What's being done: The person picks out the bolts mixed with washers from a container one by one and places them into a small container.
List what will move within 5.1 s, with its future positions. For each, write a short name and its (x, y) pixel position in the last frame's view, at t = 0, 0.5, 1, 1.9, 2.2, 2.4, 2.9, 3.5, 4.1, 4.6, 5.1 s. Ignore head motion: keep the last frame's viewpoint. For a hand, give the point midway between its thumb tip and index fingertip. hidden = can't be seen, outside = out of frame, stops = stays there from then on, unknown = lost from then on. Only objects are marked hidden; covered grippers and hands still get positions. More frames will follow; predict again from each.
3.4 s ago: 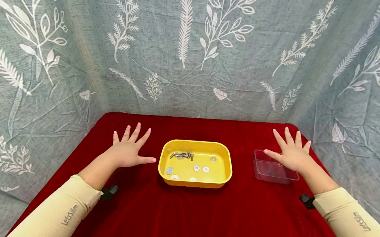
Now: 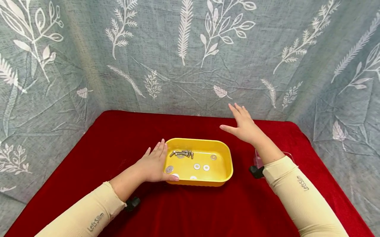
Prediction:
right hand: (216, 115) (200, 122) (189, 135) (184, 148) (186, 153) (186, 154) (185, 158) (182, 159) (183, 159) (184, 158) (182, 152)

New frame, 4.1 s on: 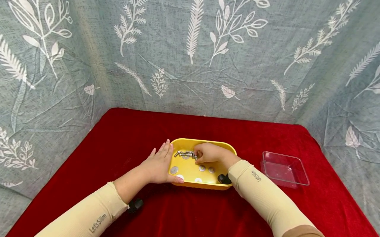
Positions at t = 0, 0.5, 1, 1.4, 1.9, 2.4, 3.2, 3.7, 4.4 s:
silver metal bolt: (196, 157) (196, 156) (194, 152) (194, 149) (196, 142) (201, 137) (229, 131) (258, 131) (278, 143)
right hand: (188, 159) (189, 158) (188, 153) (187, 150) (188, 144) (194, 139) (220, 134) (247, 135) (267, 145)

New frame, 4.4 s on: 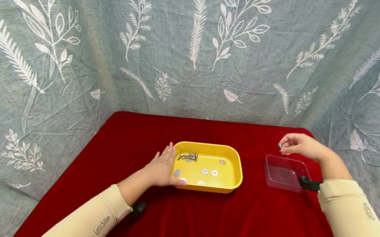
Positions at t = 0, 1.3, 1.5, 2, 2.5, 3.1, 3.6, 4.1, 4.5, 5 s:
silver metal bolt: (281, 147) (268, 168) stops
right hand: (270, 149) (277, 154) (276, 152) (266, 143) (248, 134) (223, 131) (205, 137) (196, 148) (192, 154) (191, 158)

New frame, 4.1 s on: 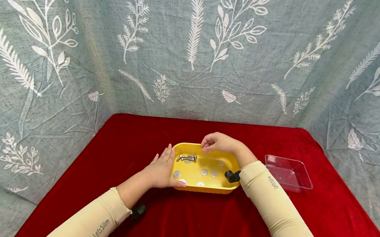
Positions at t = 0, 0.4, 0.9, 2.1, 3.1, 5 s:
silver metal bolt: (195, 159) (195, 159) (195, 159) (197, 161) (197, 160) (201, 149)
right hand: (195, 149) (192, 155) (190, 159) (190, 163) (191, 160) (194, 152)

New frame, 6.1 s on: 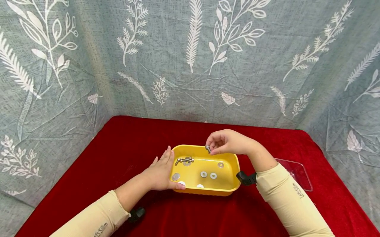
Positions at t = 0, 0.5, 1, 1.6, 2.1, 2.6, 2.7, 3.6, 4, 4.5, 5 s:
silver metal bolt: (208, 149) (213, 148) (221, 146) (249, 144) (273, 150) (281, 159) (282, 160) (269, 177) stops
right hand: (202, 151) (206, 149) (213, 148) (240, 146) (263, 151) (271, 159) (272, 160) (274, 158) (272, 155) (269, 155) (261, 148)

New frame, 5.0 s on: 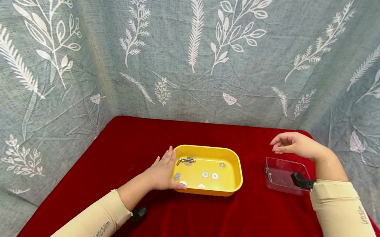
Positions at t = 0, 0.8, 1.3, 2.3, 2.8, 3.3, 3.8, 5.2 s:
right hand: (262, 148) (224, 140) (204, 143) (188, 158) (190, 163) (185, 162) (182, 163) (176, 165)

